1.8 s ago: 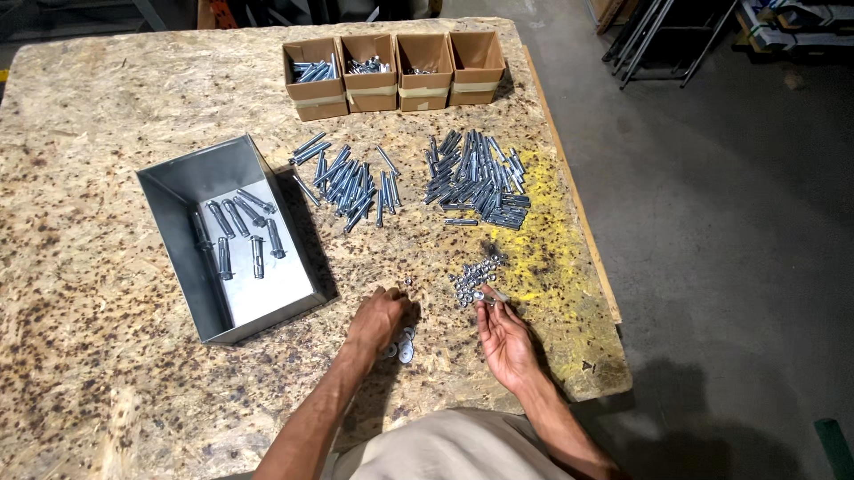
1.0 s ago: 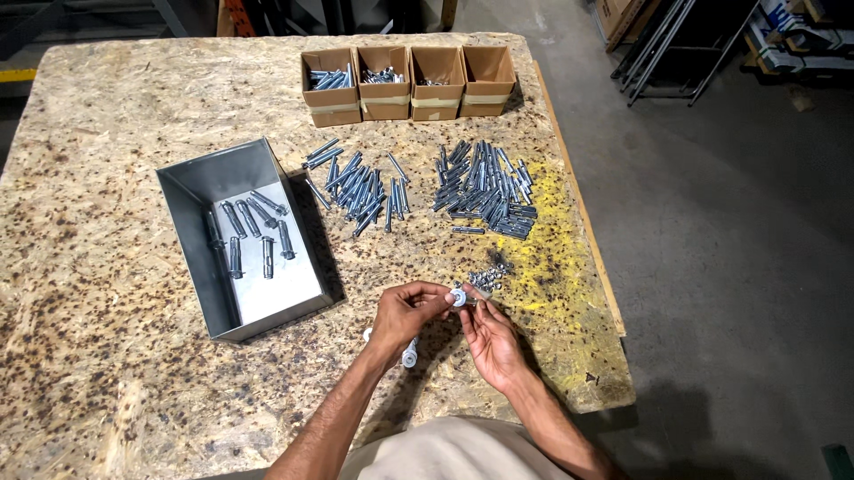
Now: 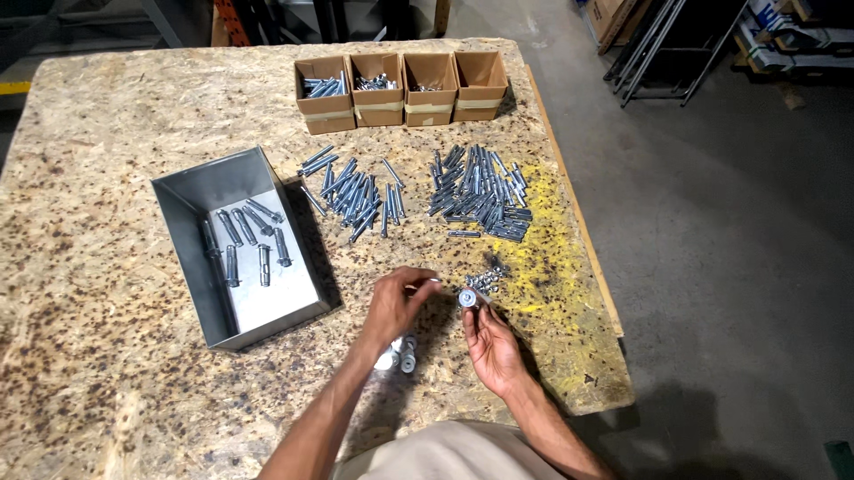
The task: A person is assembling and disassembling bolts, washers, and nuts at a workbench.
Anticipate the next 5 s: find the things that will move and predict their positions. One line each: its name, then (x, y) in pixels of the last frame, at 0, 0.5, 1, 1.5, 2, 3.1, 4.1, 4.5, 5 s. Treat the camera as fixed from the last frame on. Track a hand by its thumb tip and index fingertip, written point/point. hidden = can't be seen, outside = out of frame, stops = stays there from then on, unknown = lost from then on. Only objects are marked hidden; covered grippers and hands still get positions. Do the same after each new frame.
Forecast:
steel sleeve anchor bolt: (472, 307) (463, 304) (447, 301) (449, 295) (451, 298) (454, 301) (451, 306) stops
flat steel washer: (467, 297) (457, 302) (431, 301) (429, 297) (430, 300) (429, 305) stops
small hex nut: (435, 281) (455, 297) (427, 302) (425, 297) (426, 300) (425, 305) stops
left hand: (437, 286)/(435, 281) (452, 307)/(454, 299) (428, 309)/(428, 295) (414, 299)/(413, 287) (426, 306)/(424, 297) (413, 317)/(419, 303) (420, 314)/(423, 301) (419, 308)/(422, 314) (421, 317)/(424, 306)
right hand: (480, 310)/(473, 295) (474, 307)/(469, 295) (467, 303)/(462, 283) (474, 296)/(469, 277) (469, 296)/(467, 275) (457, 305)/(462, 292) stops

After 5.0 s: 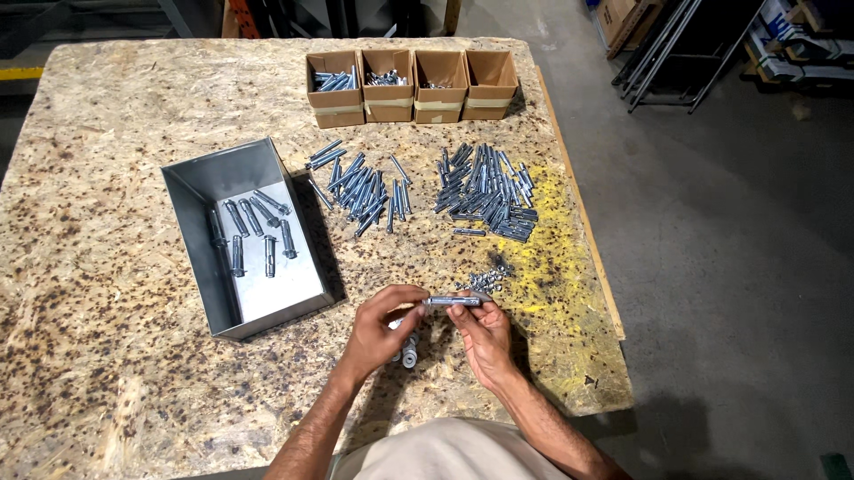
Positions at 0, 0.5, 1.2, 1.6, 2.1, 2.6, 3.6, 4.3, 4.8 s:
steel sleeve anchor bolt: (454, 301) (452, 299) (455, 301) (453, 301) (452, 303) (439, 310) (247, 242) (250, 252) (250, 252)
left hand: (425, 310)/(428, 300) (420, 307)/(423, 297) (422, 312)/(430, 304) (423, 311)/(425, 300) (422, 315)/(423, 306) (424, 320)/(422, 303) (253, 261)/(256, 255) (438, 232)/(446, 239) (439, 246)/(455, 235)
right hand: (457, 304)/(463, 293) (455, 304)/(461, 291) (460, 304)/(464, 295) (456, 304)/(461, 291) (458, 303)/(461, 293) (444, 310)/(446, 303) (507, 298)/(506, 287) (505, 300)/(500, 286) (501, 311)/(495, 302)

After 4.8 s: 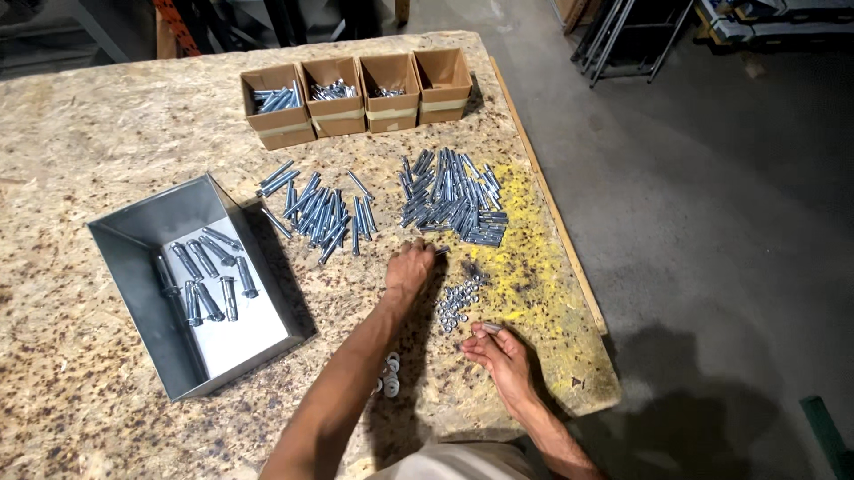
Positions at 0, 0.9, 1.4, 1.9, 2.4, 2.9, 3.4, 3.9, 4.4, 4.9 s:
slotted steel anchor sleeve: (435, 249) (387, 345) (438, 324) (459, 324) (452, 327) (449, 331) stops
long threaded steel bolt: (355, 237) (355, 237) (355, 237) (356, 234) (359, 293) (361, 320) (360, 318) (358, 318) (359, 314) (377, 333)
left hand: (411, 268)/(425, 254) (361, 365)/(370, 347) (407, 339)/(406, 319) (347, 254)/(353, 258) (346, 317)/(348, 315) (339, 345)/(342, 337) (338, 340)/(346, 334) (335, 341)/(344, 336) (342, 340)/(345, 333) (365, 352)/(366, 354)
right hand: (480, 337)/(473, 326) (406, 339)/(399, 329) (444, 323)/(438, 313) (466, 329)/(463, 313) (460, 324)/(456, 313) (455, 334)/(458, 311) (441, 337)/(450, 316) (443, 334)/(444, 316) (442, 332)/(445, 307) (447, 330)/(444, 307)

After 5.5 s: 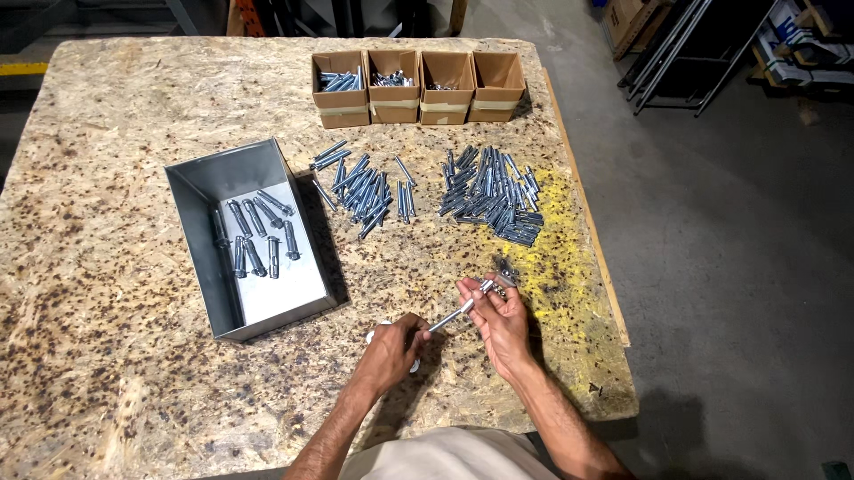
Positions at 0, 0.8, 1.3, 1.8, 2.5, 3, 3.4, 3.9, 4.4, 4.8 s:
slotted steel anchor sleeve: (476, 296) (476, 293) (471, 294) (465, 303) (459, 308) (468, 298) (462, 303) (468, 329) (459, 330) (456, 333)
long threaded steel bolt: (444, 321) (447, 317) (446, 316) (444, 314) (447, 316) (453, 311) (451, 314) (463, 339) (455, 339) (452, 343)
left hand: (428, 336)/(428, 340) (432, 331)/(433, 336) (434, 330)/(437, 328) (438, 326)/(440, 296) (439, 319)/(441, 309) (444, 321)/(446, 311) (435, 318)/(431, 311) (385, 335)/(397, 326) (364, 336)/(374, 320) (372, 338)/(375, 329)
right hand: (476, 296)/(488, 274) (475, 291)/(491, 272) (468, 300)/(485, 271) (449, 310)/(461, 280) (468, 298)/(456, 294) (460, 304)/(459, 286) (451, 317)/(457, 291) (464, 347)/(462, 314) (453, 350)/(450, 318) (451, 353)/(447, 321)

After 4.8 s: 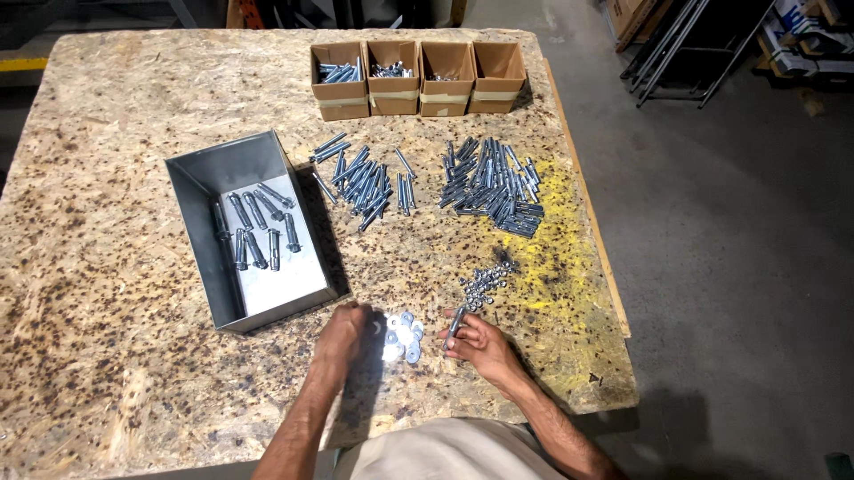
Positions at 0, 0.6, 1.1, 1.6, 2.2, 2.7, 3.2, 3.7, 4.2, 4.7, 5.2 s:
slotted steel anchor sleeve: (455, 324) (449, 325) (454, 321) (461, 317) (495, 317) hidden hidden hidden hidden (459, 311) (468, 304)
long threaded steel bolt: (451, 333) (449, 326) (455, 314) (460, 310) (495, 310) hidden hidden hidden hidden hidden (468, 304)
flat steel washer: hidden (451, 313) (456, 310) (458, 310) (495, 308) (469, 305) (465, 309) (462, 309) (459, 309) (455, 308) (450, 299)
small hex nut: hidden hidden hidden hidden hidden (469, 301) (465, 306) (468, 302) (459, 303) (452, 304) (446, 298)
left hand: (372, 329)/(375, 321) (435, 328)/(444, 322) (448, 325)/(448, 322) (457, 325)/(454, 297) (455, 291)/(462, 286) (475, 314)/(470, 298) (465, 308)/(470, 306) (460, 303)/(463, 294) (453, 309)/(451, 309) (448, 308)/(446, 304) (440, 303)/(445, 301)
right hand: (450, 343)/(447, 312) (450, 343)/(442, 318) (460, 337)/(453, 311) (461, 328)/(475, 292) (493, 328)/(515, 293) (472, 323)/(488, 283) (468, 324)/(483, 284) (465, 323)/(482, 282) (469, 321)/(482, 279) (467, 324)/(482, 285) (481, 314)/(503, 287)

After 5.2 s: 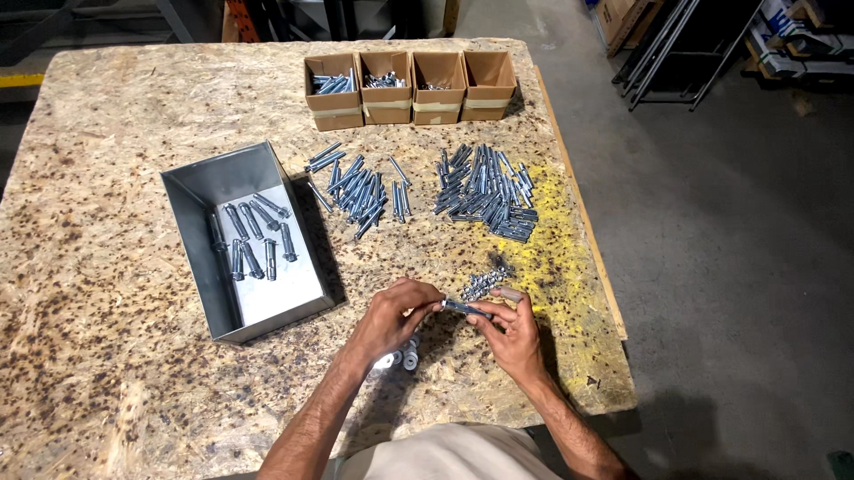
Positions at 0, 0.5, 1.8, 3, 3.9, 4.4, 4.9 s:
slotted steel anchor sleeve: (464, 308) (464, 304) (442, 306) (279, 286) stops
long threaded steel bolt: (464, 308) (464, 304) (442, 306) (275, 286) stops
flat steel washer: (446, 303) (440, 297) (431, 299) (254, 280) stops
small hex nut: (442, 303) (436, 296) (427, 298) (250, 278) stops
left hand: (436, 307)/(441, 305) (433, 305)/(437, 297) (431, 312)/(426, 293) (405, 360)/(411, 360) (373, 345)/(382, 340) (410, 283)/(413, 284) (404, 218)/(403, 218)
right hand: (477, 318)/(498, 291) (473, 312)/(497, 289) (456, 323)/(462, 307) (288, 283)/(293, 281) (366, 219)/(362, 222) (528, 305)/(524, 291) (517, 320)/(515, 306)

